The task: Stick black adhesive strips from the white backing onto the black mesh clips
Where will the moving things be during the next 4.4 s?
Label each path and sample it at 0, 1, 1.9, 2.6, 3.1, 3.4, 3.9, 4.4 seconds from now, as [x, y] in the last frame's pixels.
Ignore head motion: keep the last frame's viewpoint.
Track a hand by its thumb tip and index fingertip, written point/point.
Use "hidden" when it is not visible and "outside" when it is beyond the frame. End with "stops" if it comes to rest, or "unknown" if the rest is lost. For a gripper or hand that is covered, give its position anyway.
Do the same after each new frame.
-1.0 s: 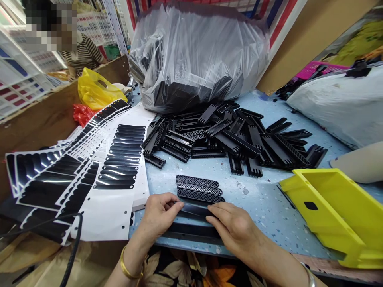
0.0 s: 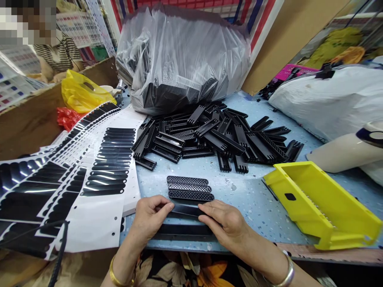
black clip with glossy adhesive strip: [186, 210] [186, 211] [192, 211] [195, 211] [191, 213] stops
left hand: [172, 203]/[173, 210] [173, 204]/[173, 210] [172, 204]/[172, 211] [186, 217]/[186, 213] [182, 215]/[185, 214] stops
right hand: [202, 215]/[193, 207] [204, 212]/[192, 207] [232, 212]/[225, 210] [212, 218]/[206, 209] [192, 208]/[202, 213] [194, 199]/[204, 216] [204, 205]/[212, 218] [201, 206]/[207, 216]

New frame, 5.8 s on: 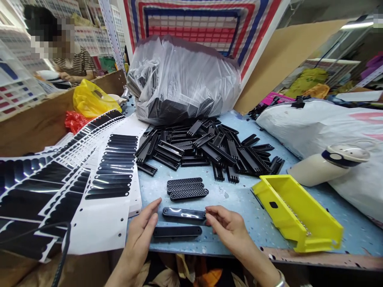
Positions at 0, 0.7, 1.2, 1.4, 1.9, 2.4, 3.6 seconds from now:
black clip with glossy adhesive strip: [184, 214] [184, 215] [181, 214] [182, 215] [196, 212] stops
white backing sheet with black strips: [112, 180] [112, 180] [112, 180] [112, 180] [112, 180] [118, 187] [114, 204]
left hand: [156, 212]/[161, 200] [170, 211]/[170, 200] [160, 205]/[163, 194] [158, 208]/[163, 198] [106, 206]/[107, 194] [103, 242]/[112, 228] [111, 220]/[110, 227]
right hand: [206, 214]/[203, 214] [203, 208]/[203, 220] [202, 212]/[200, 222] [198, 233]/[197, 216] [235, 234]/[232, 218] [170, 238]/[159, 240] [117, 225]/[120, 226]

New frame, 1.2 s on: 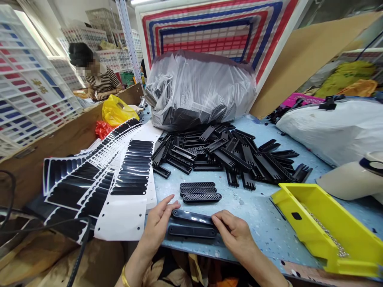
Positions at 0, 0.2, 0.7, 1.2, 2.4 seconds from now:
black clip with glossy adhesive strip: [193, 217] [195, 218] [209, 217] stops
white backing sheet with black strips: [131, 180] [131, 180] [131, 180] [136, 187] [134, 199]
left hand: [173, 204]/[175, 195] [171, 207]/[175, 199] [127, 201]/[128, 191] [123, 234]/[131, 223] [132, 212]/[131, 218]
right hand: [213, 215]/[212, 226] [210, 236]/[209, 220] [248, 239]/[244, 222] [183, 235]/[172, 236] [135, 219]/[138, 220]

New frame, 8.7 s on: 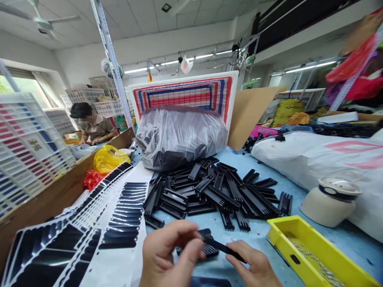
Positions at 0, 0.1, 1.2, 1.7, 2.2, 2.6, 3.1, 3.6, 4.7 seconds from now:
black adhesive strip: [223, 248] [221, 243] hidden hidden [218, 255] [204, 252] [198, 253] stops
black mesh clip: [205, 251] [205, 251] hidden hidden [195, 256] [199, 257] [197, 261] stops
left hand: [193, 238]/[193, 237] [183, 246]/[181, 255] unknown
right hand: [227, 250]/[222, 249] [223, 244]/[218, 242] unknown

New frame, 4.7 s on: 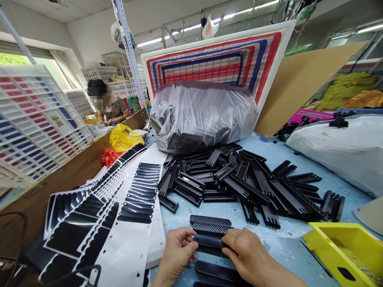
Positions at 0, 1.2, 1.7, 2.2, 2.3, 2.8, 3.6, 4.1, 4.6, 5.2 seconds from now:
left hand: [200, 242]/[197, 236] [203, 244]/[200, 237] [202, 244]/[199, 237] [200, 244]/[199, 237] [200, 244]/[199, 237] [201, 243]/[199, 237] [201, 235]/[198, 238] [202, 231]/[199, 240] [201, 230]/[199, 241] [203, 233]/[199, 242]

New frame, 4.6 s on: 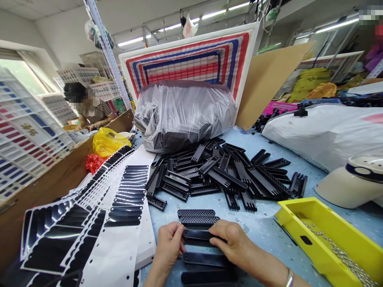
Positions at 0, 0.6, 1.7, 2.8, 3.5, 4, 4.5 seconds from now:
black adhesive strip: [200, 234] [200, 235] [202, 235] [205, 236] [207, 237] [211, 237] [212, 237]
black mesh clip: [200, 242] [199, 241] [202, 241] [205, 240] [207, 242] [211, 241] [211, 240]
left hand: [187, 223]/[187, 233] [190, 225]/[187, 234] [190, 230]/[193, 233] [196, 233]/[200, 240] [198, 233]/[201, 241] [198, 233]/[201, 241] [202, 235]/[202, 239]
right hand: [213, 238]/[207, 241] [213, 238]/[208, 242] [213, 242]/[209, 244] [214, 243]/[207, 239] [215, 243]/[206, 238] [243, 229]/[237, 231] [214, 235]/[219, 239]

